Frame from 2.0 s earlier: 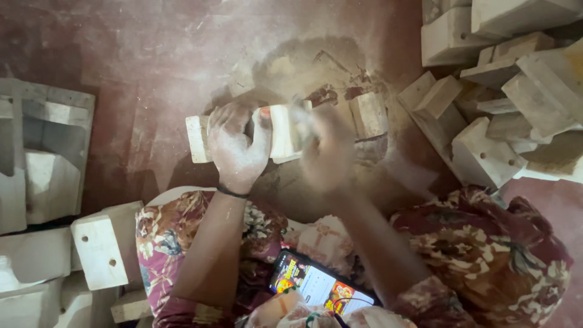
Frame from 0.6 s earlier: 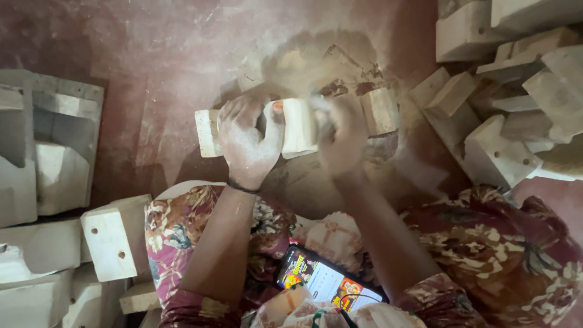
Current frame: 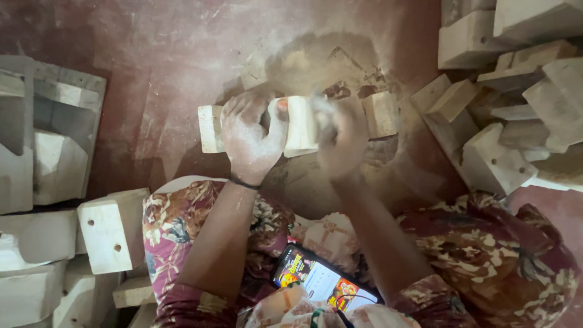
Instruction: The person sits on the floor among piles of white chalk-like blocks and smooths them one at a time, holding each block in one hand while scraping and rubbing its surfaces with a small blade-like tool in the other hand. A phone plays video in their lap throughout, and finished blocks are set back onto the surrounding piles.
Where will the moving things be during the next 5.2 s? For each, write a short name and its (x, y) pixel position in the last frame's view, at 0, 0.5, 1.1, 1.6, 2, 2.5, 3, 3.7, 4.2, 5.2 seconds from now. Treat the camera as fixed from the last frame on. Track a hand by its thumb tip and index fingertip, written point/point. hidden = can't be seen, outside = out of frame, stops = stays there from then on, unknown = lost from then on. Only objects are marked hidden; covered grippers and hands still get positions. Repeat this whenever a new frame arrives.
small flat blade-like tool: (321, 108) (311, 110) (312, 109) (326, 110) (320, 106) (326, 106) (312, 109) (307, 114) (331, 104) (324, 110)
right hand: (327, 116)/(321, 103) (322, 128)/(318, 122) (326, 133)/(315, 117) (331, 122)/(324, 108) (325, 124)/(322, 121) (330, 119)/(324, 107) (319, 122)/(314, 127) (323, 130)/(311, 112) (326, 120)/(324, 107) (320, 117)/(318, 102)

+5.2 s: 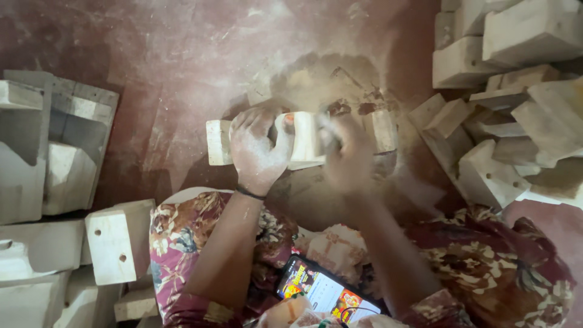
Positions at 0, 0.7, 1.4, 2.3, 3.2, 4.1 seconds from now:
small flat blade-like tool: (325, 126) (306, 127) (328, 123) (309, 125) (313, 131) (326, 123)
right hand: (322, 132)/(320, 118) (324, 142)/(311, 125) (326, 130)/(331, 115) (325, 143)/(315, 138) (317, 138)/(318, 134) (327, 134)/(327, 122)

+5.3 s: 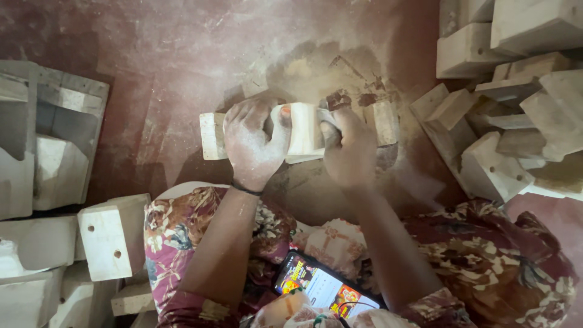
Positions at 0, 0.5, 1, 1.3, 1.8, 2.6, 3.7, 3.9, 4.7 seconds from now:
small flat blade-like tool: (326, 116) (312, 121) (326, 113) (329, 111) (312, 119) (324, 114) (306, 118) (322, 113) (312, 116)
right hand: (325, 126)/(330, 124) (314, 134)/(313, 124) (327, 129)/(323, 118) (329, 122)/(325, 113) (327, 140)/(317, 125) (323, 128)/(317, 111) (326, 129)/(310, 113) (332, 129)/(316, 108) (334, 132)/(317, 109)

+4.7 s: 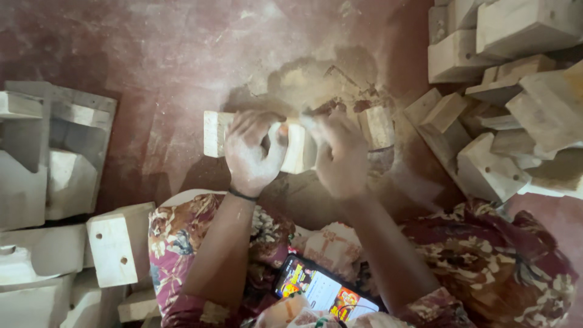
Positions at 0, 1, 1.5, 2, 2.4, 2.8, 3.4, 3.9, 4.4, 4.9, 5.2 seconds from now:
white block piece with flat base and holes: (283, 143) (282, 141) (286, 139) (282, 139) (277, 140) (279, 140) (288, 138) (294, 132) stops
small flat blade-like tool: (310, 124) (328, 116) (364, 117) (320, 121) (309, 122) (317, 117) (306, 114) (320, 111) (308, 108) (320, 105) (340, 122)
left hand: (286, 126)/(281, 123) (276, 119)/(270, 117) (280, 117)/(275, 112) (275, 117)/(269, 114) (270, 117)/(264, 112) (272, 118)/(265, 116) (283, 112)/(283, 111) (288, 103)/(292, 99) (285, 98)/(290, 96) (284, 103)/(288, 98) (284, 106)/(288, 102)
right hand: (332, 139)/(314, 117) (324, 126)/(328, 119) (361, 120)/(362, 116) (329, 136)/(319, 117) (315, 134)/(312, 125) (321, 130)/(317, 116) (324, 131)/(312, 128) (340, 137)/(321, 124) (325, 125)/(320, 121) (340, 119)/(326, 109) (345, 132)/(343, 121)

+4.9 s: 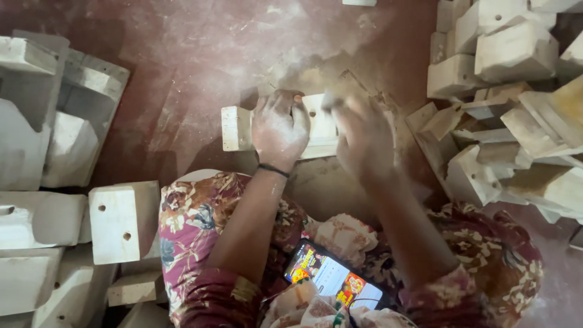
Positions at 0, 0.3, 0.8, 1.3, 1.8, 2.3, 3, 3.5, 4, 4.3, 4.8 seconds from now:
white block piece with flat base and holes: (302, 127) (301, 126) (294, 129) (294, 129) stops
small flat blade-like tool: (332, 104) (344, 123) (343, 114) (331, 116) (325, 113) (335, 110) (328, 117) (322, 120) (342, 114) (337, 115) (319, 117)
left hand: (297, 98)/(301, 94) (297, 101)/(301, 98) (289, 106)/(286, 108) (289, 106)/(290, 106) (287, 107)/(286, 106) stops
right hand: (348, 119)/(336, 109) (348, 133)/(347, 123) (338, 125)/(339, 117) (336, 129)/(332, 120) (333, 128)/(330, 123) (333, 126)/(333, 123) (329, 130)/(329, 122) (330, 128)/(331, 119) (343, 125)/(348, 118) (343, 129)/(346, 124) (327, 133)/(327, 126)

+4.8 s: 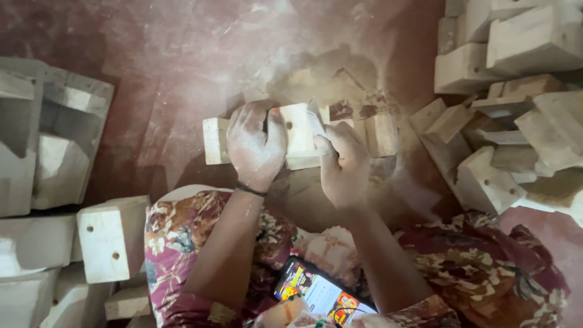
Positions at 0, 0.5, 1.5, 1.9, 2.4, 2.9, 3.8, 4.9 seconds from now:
white block piece with flat base and holes: (282, 136) (281, 136) (267, 128) (262, 121) (273, 116) (315, 126) (322, 123) (332, 126)
small flat blade-like tool: (315, 119) (317, 118) (350, 116) (353, 103) (398, 105) (395, 108) (297, 141) (368, 122)
left hand: (274, 111)/(276, 107) (272, 109)/(271, 105) (248, 116)/(225, 84) (258, 140)/(224, 87) (206, 83)/(196, 58) (277, 95)/(283, 99) (298, 159)/(265, 114) (296, 153)/(279, 113)
right hand: (324, 136)/(324, 128) (324, 132)/(324, 126) (350, 117)/(354, 95) (348, 114)/(350, 98) (387, 107)/(392, 91) (394, 103)/(395, 90) (328, 140)/(326, 119) (344, 135)/(346, 113)

